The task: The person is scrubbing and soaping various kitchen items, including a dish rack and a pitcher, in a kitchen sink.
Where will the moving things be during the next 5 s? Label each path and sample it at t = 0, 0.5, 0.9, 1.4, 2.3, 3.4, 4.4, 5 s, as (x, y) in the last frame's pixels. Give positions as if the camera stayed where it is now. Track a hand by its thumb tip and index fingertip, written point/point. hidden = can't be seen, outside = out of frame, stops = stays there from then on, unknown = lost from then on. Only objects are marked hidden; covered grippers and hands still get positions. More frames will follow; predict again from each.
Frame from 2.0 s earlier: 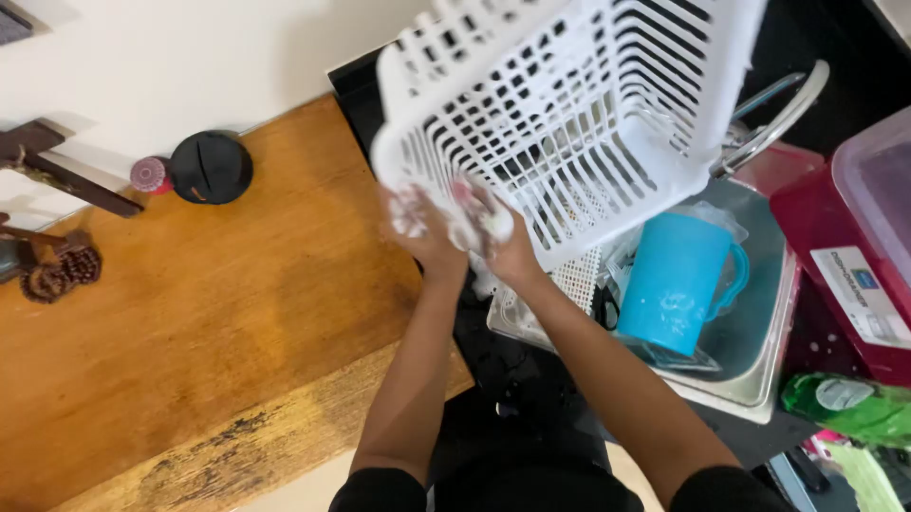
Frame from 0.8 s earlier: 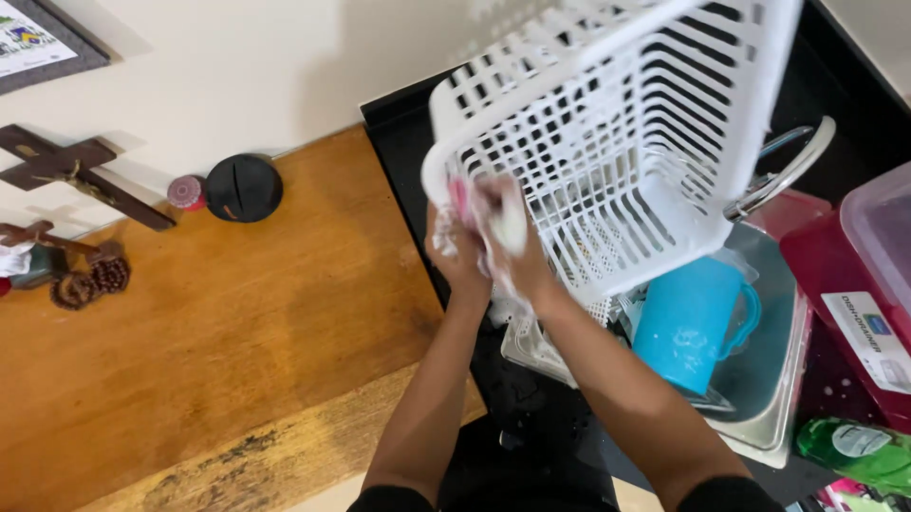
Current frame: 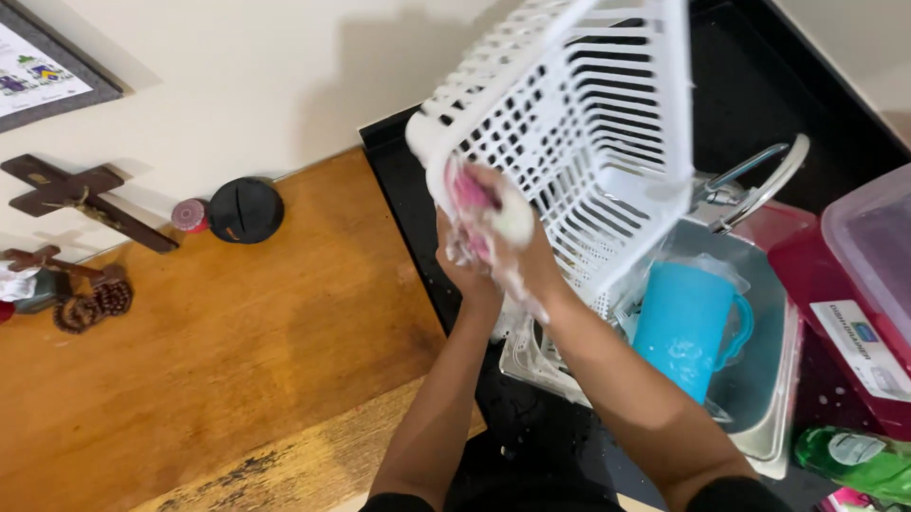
large white dish rack: (572, 154) (570, 118) (611, 123) (569, 196) (602, 223) (552, 162) stops
small white perforated cutlery basket: (586, 309) (586, 309) (586, 309) (586, 309) (586, 309) (586, 309) (615, 296) (649, 280)
pink sponge: (470, 199) (579, 213) (638, 180) (556, 202) (473, 225) (659, 346) (699, 374) (657, 337)
left hand: (474, 231)/(475, 200) (560, 241)/(550, 215) (584, 265)/(593, 237) (495, 241)/(452, 204) (545, 325)/(507, 288) (506, 257)/(488, 229) (601, 297)/(557, 294) (634, 313)/(626, 315)
right hand: (484, 183)/(472, 163) (623, 202)/(630, 135) (616, 179)/(622, 134) (542, 341)/(537, 313) (454, 232)/(453, 224) (660, 345)/(661, 344) (692, 364)/(687, 349) (668, 335)/(653, 323)

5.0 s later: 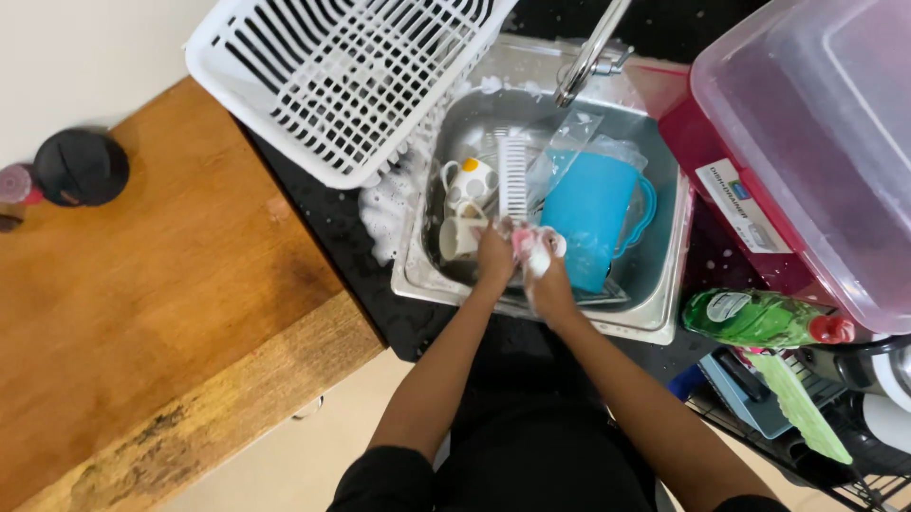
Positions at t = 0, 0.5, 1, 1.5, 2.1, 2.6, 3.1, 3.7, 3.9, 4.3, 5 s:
small white perforated cutlery basket: (512, 185) (543, 172) (549, 190) (521, 192) (530, 259) (546, 226) (570, 261) (564, 268) (561, 248) (527, 277) (562, 257)
pink sponge: (527, 243) (532, 230) (542, 263) (537, 283) (578, 228) (527, 300) (565, 244) (590, 238) (638, 197) (619, 216) (647, 255)
left hand: (516, 220)/(512, 223) (518, 238)/(516, 211) (527, 234)/(536, 226) (513, 231)/(515, 214) (515, 231)/(516, 203) (519, 188)/(521, 186) (561, 221)/(559, 205) (540, 194)/(558, 206) (565, 202)/(560, 196) (567, 214)/(575, 187) (547, 229)/(553, 234)
right hand: (535, 240)/(523, 229) (522, 247)/(520, 220) (522, 253)/(536, 245) (542, 283)/(544, 262) (563, 245)/(572, 200) (540, 287)/(539, 257) (551, 266)/(539, 245) (573, 281)/(568, 249) (610, 250)/(606, 229) (598, 268)/(591, 229) (647, 294)/(660, 284)

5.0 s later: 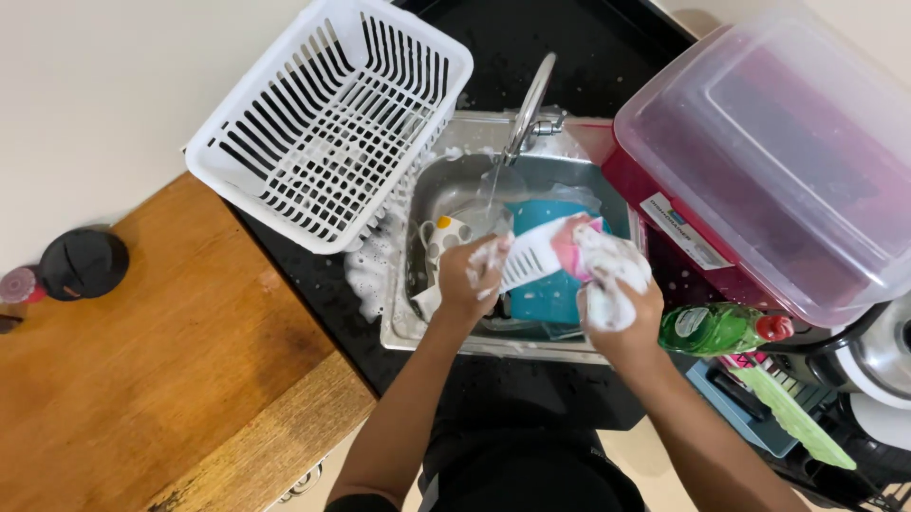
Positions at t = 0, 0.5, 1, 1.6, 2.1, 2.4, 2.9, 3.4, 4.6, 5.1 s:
small white perforated cutlery basket: (515, 263) (532, 276) (567, 258) (544, 268) (534, 246) (551, 257) (523, 253) (562, 272) (565, 283) (500, 256)
pink sponge: (578, 247) (596, 245) (528, 270) (558, 243) (612, 232) (651, 223) (565, 199) (615, 215) (632, 191) (579, 230)
left hand: (502, 244)/(509, 249) (492, 266)/(510, 273) (501, 263)/(496, 268) (468, 259)/(470, 257) (433, 264)/(453, 270) (486, 296)/(486, 291) (534, 261)/(522, 221) (575, 285)/(576, 248) (555, 304)/(562, 260) (568, 259)/(560, 245)
right hand: (586, 280)/(592, 269) (609, 227)/(584, 211) (519, 269)/(515, 249) (543, 281)/(541, 252) (652, 196)/(638, 193) (675, 223)/(661, 163) (549, 239)/(556, 209) (603, 201)/(611, 219) (633, 196)/(637, 172) (555, 229)/(558, 219)

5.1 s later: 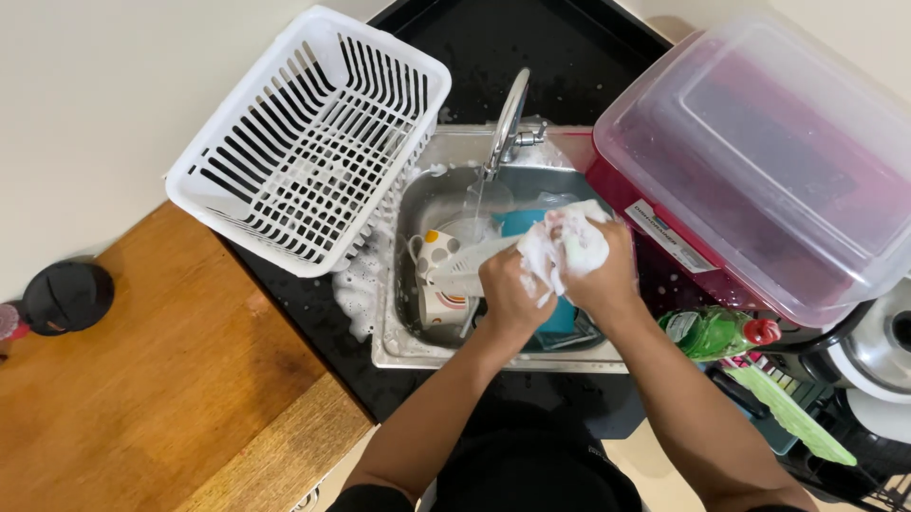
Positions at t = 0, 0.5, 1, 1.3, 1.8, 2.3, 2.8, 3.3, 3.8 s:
small white perforated cutlery basket: (491, 265) (551, 291) (547, 283) (537, 272) (538, 273) (541, 261) (549, 246) (498, 228) (532, 257)
pink sponge: (567, 235) (588, 261) (565, 259) (601, 227) (617, 231) (598, 236) (549, 268) (522, 258) (532, 265)
left hand: (558, 264)/(549, 250) (516, 272)/(518, 245) (515, 270)/(514, 264) (483, 276)/(482, 253) (482, 273)/(475, 258) (488, 288)/(481, 274) (475, 282)/(474, 266) (497, 299)/(494, 279) (462, 292)/(462, 271)
right hand: (543, 235)/(545, 226) (593, 243)/(583, 260) (559, 245)/(553, 244) (582, 225)/(569, 219) (627, 211)/(627, 210) (598, 245)/(602, 238) (551, 270)/(549, 269) (559, 259)/(548, 254) (547, 265)/(552, 252)

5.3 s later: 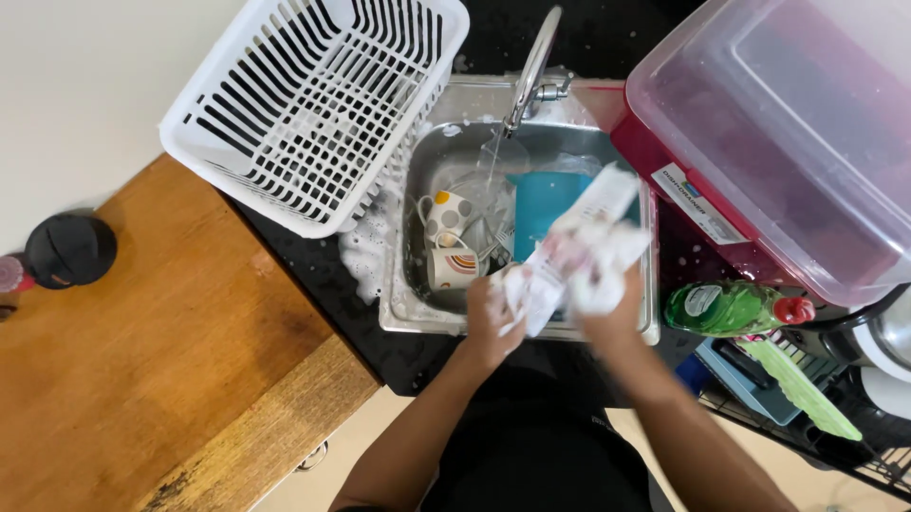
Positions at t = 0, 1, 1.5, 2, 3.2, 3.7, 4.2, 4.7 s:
small white perforated cutlery basket: (569, 249) (529, 277) (514, 244) (482, 233) (508, 241) (497, 243) (520, 240) (498, 232)
pink sponge: (574, 256) (641, 315) (518, 283) (488, 292) (493, 206) (488, 164) (507, 210) (493, 310)
left hand: (531, 287)/(534, 272) (421, 202)/(450, 195) (485, 259)/(473, 232) (452, 251)/(460, 225) (486, 257)/(469, 221) (473, 261)/(470, 246) (510, 264)/(495, 238) (460, 232)/(440, 210)
right hand: (576, 260)/(572, 241) (639, 361)/(616, 308) (522, 304)/(501, 274) (495, 328)/(486, 303) (483, 238)/(477, 196) (484, 195)/(474, 172) (503, 225)/(506, 195) (480, 333)/(482, 285)

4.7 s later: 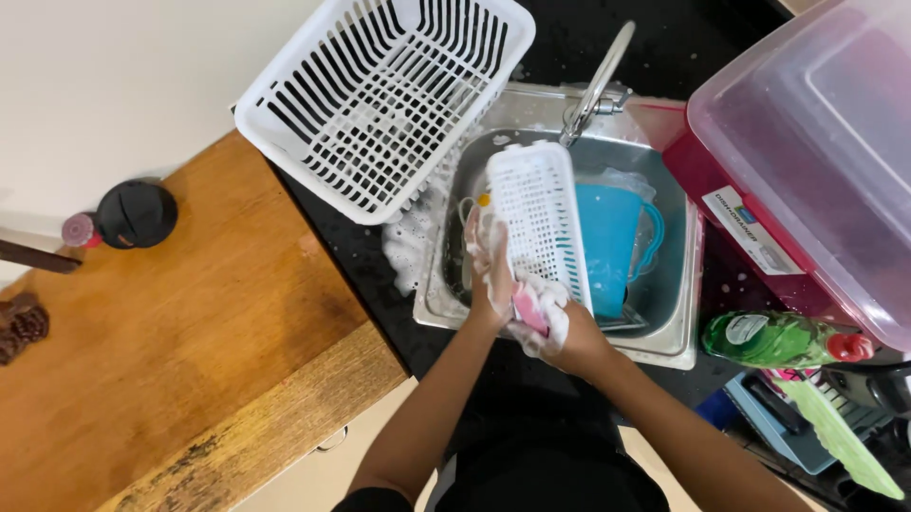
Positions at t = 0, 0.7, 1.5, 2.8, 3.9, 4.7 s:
small white perforated cutlery basket: (538, 235) (450, 167) (341, 143) (341, 131) stops
pink sponge: (530, 309) (490, 294) (371, 223) (593, 246) (572, 187) (559, 193)
left hand: (502, 230)/(483, 207) (403, 149)/(389, 139) (270, 117)/(226, 94) (575, 223)/(562, 207) (569, 156)/(584, 171) (554, 152)/(561, 174)
right hand: (514, 330)/(521, 283) (482, 291)/(485, 283) (373, 226)/(360, 207) (591, 241)/(583, 233) (633, 96)/(631, 97) (619, 133)/(614, 133)

